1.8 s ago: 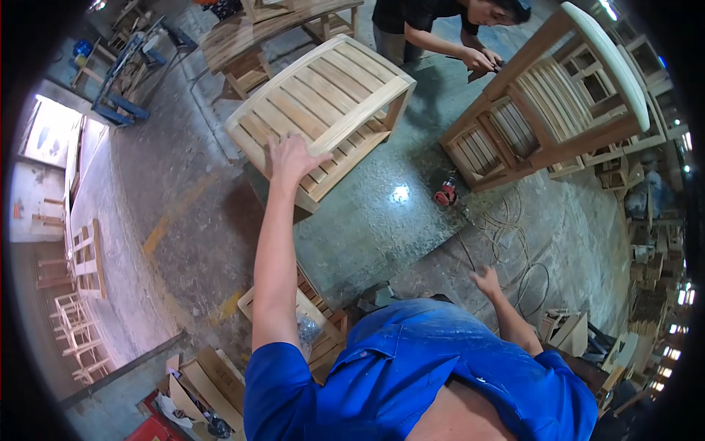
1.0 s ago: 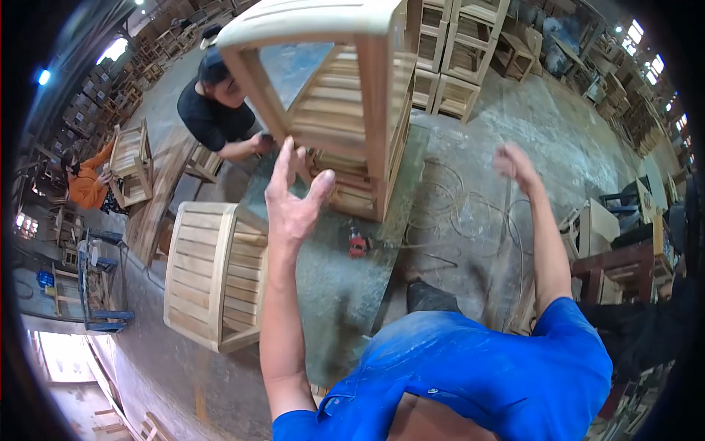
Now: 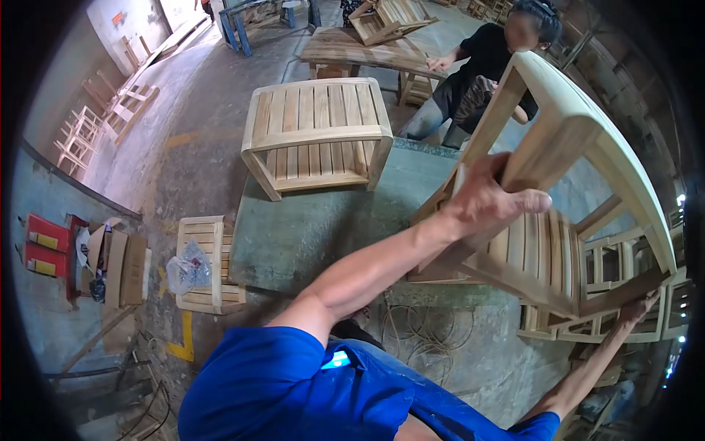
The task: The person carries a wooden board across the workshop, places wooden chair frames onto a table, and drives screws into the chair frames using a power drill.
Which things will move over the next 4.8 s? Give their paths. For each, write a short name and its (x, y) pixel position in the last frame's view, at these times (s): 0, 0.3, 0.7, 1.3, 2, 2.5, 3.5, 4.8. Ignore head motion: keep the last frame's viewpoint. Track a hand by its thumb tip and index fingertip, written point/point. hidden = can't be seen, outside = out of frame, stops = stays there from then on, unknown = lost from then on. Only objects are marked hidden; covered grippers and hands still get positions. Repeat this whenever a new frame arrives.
slatted wooden stool: (556, 198) (435, 245) (244, 272) (287, 296) (295, 245) (295, 223) stops
red power drill: (382, 264) (382, 264) (382, 264) hidden hidden hidden hidden (276, 284)
left hand: (550, 207)/(537, 179) (190, 32)/(277, 22) (101, 178)/(125, 185) (213, 231)/(224, 237) (216, 235)/(218, 246) (201, 245)/(203, 243) (177, 274)/(178, 276) (255, 275)/(258, 276)

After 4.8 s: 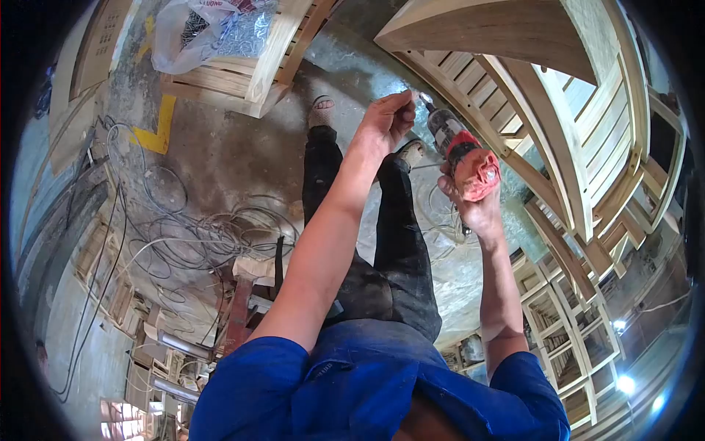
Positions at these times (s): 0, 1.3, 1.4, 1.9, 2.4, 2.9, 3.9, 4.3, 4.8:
red power drill: (465, 157) (450, 71) (449, 73) (442, 71) (506, 168) (515, 169) (495, 129) (511, 174) (501, 221)
left hand: (408, 91)/(413, 97) (413, 69)/(419, 70) (398, 86)/(405, 87) (377, 112)/(376, 109) (465, 109)/(464, 111) (482, 115)/(484, 119) (200, 28)/(197, 24) (181, 21)/(177, 27) (491, 155)/(487, 157)
right hand: (442, 182)/(454, 165) (426, 87)/(434, 81) (425, 88)/(432, 82) (419, 85)/(427, 86) (482, 183)/(489, 169) (493, 179)/(499, 174) (477, 142)/(480, 134) (488, 182)/(491, 174) (481, 230)/(487, 223)

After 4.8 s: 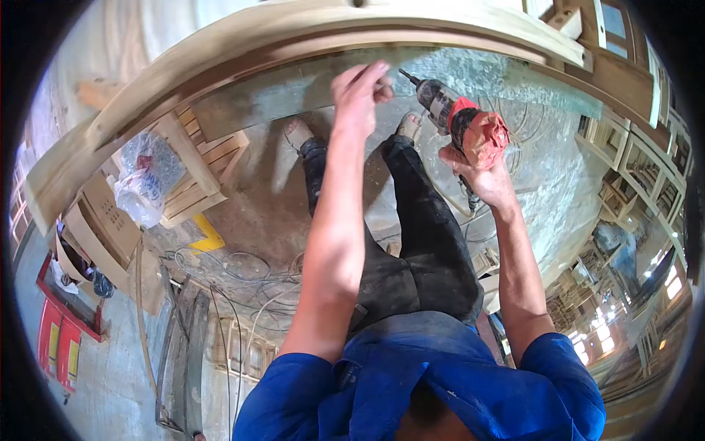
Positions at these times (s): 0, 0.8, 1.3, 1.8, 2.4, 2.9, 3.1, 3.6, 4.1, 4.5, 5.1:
slatted wooden stool: (319, 33) (319, 33) (319, 33) outside (257, 23) outside outside stops
red power drill: (465, 125) (482, 81) (458, 95) (441, 84) (479, 183) (491, 168) (497, 161) (358, 163) (283, 151) (309, 121) (328, 40)
left hand: (384, 67)/(387, 71) (429, 28)/(441, 33) (371, 78)/(376, 78) (323, 6)/(280, 29) (185, 11)/(188, 8) unknown
right hand: (441, 156)/(453, 139) (452, 94)/(457, 87) (443, 54)/(443, 57) (427, 70)/(425, 59) (482, 199)/(478, 173) unknown

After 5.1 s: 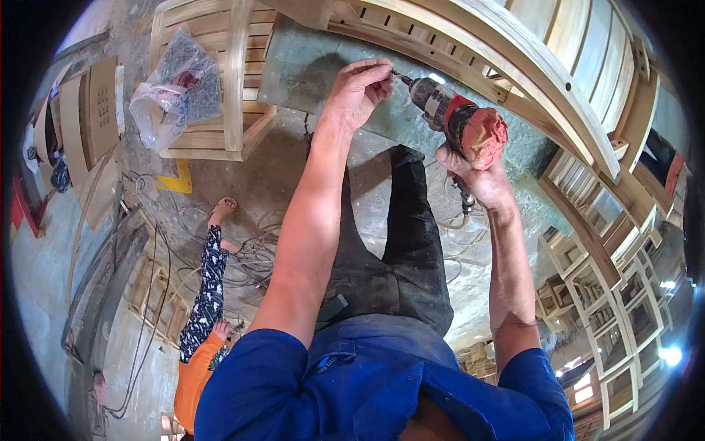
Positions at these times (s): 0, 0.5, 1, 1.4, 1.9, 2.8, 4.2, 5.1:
red power drill: (463, 123) (408, 53) (369, 18) (362, 16) (477, 118) (500, 117) (460, 61) (526, 178)
left hand: (382, 66)/(385, 63) (355, 27)/(358, 30) (332, 53)/(339, 48) (320, 79)/(324, 71) (403, 60)/(401, 59) (438, 60)/(438, 61) (177, 91)/(172, 91) (491, 112)/(486, 113)
right hand: (436, 154)/(446, 131) (384, 84)/(399, 68) (350, 45)/(364, 43) (341, 42)/(353, 43) (444, 140)/(458, 135) (474, 139)/(480, 124) (442, 77)/(450, 76) (503, 192)/(509, 182)

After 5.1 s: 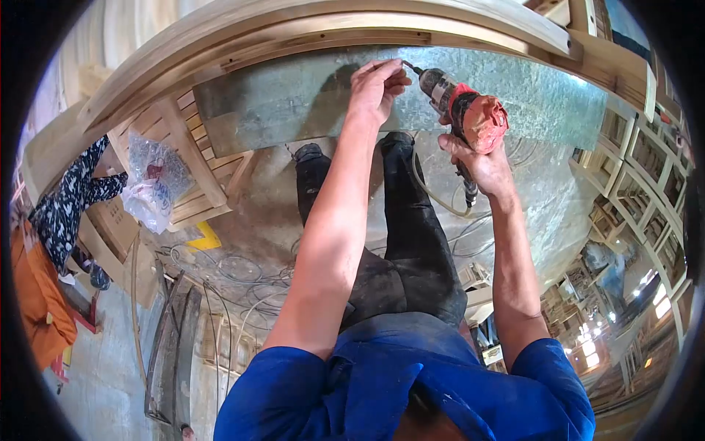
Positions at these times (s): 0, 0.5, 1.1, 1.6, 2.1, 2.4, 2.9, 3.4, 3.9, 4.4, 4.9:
slatted wooden stool: (342, 28) (342, 28) (342, 28) (342, 28) (342, 28) (342, 28) outside outside outside outside outside
red power drill: (465, 110) (479, 107) (462, 63) (448, 86) (434, 83) (449, 57) hidden hidden hidden hidden (486, 170)
left hand: (396, 60)/(394, 63) (423, 51)/(426, 58) (418, 32)/(423, 33) (338, 107)/(336, 110) (230, 149)/(234, 148) (231, 157)/(233, 176) (417, 48)/(401, 51) (456, 67)/(448, 58) (452, 45)/(446, 50) (450, 90)/(428, 56) (306, 144)/(270, 126)
right hand: (441, 139)/(449, 123) (456, 130)/(460, 116) (437, 85)/(444, 77) (419, 54)/(429, 56) (427, 71)/(423, 55) (433, 78)/(433, 73) (415, 117)/(408, 96) (433, 119)/(426, 97) (456, 134)/(449, 110) (437, 146)/(436, 126) (516, 190)/(515, 171)

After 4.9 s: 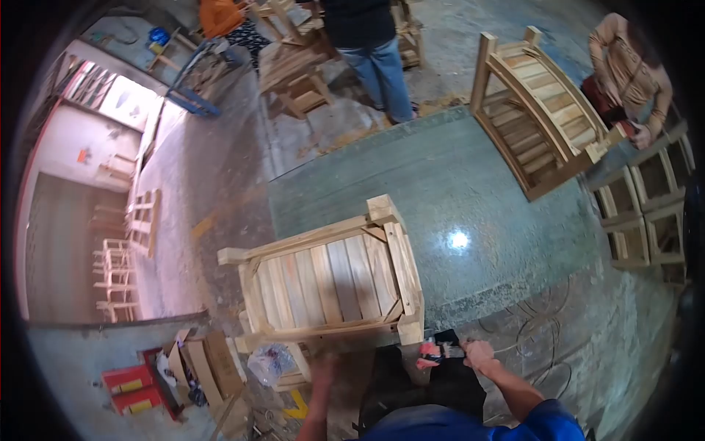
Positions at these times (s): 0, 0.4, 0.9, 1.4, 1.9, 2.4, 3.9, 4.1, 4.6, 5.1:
slatted wooden stool: (325, 284) (337, 282) (345, 273) (330, 299) (324, 322) (320, 321) (394, 162) (402, 137) (452, 129) (502, 124)
slatted wooden stool: (538, 110) (538, 110) (538, 110) (538, 110) (538, 110) (538, 110) (541, 127) (567, 165) (554, 180) (533, 201)
red power drill: (437, 353) (468, 274) (468, 259) stops
left hand: (333, 354)/(324, 347) (289, 339)/(282, 337) (291, 330)/(283, 324) (239, 302)/(250, 301) (233, 303)/(247, 299) (255, 264)/(250, 268) (291, 215)/(283, 220) (308, 168)/(299, 178) unknown
right hand: (467, 357)/(465, 345) (475, 303)/(481, 298) (440, 297)/(438, 290) (417, 261)/(412, 268) (388, 299)/(409, 271) (405, 330)/(425, 321) (577, 157)/(580, 145) (598, 215)/(604, 201) unknown

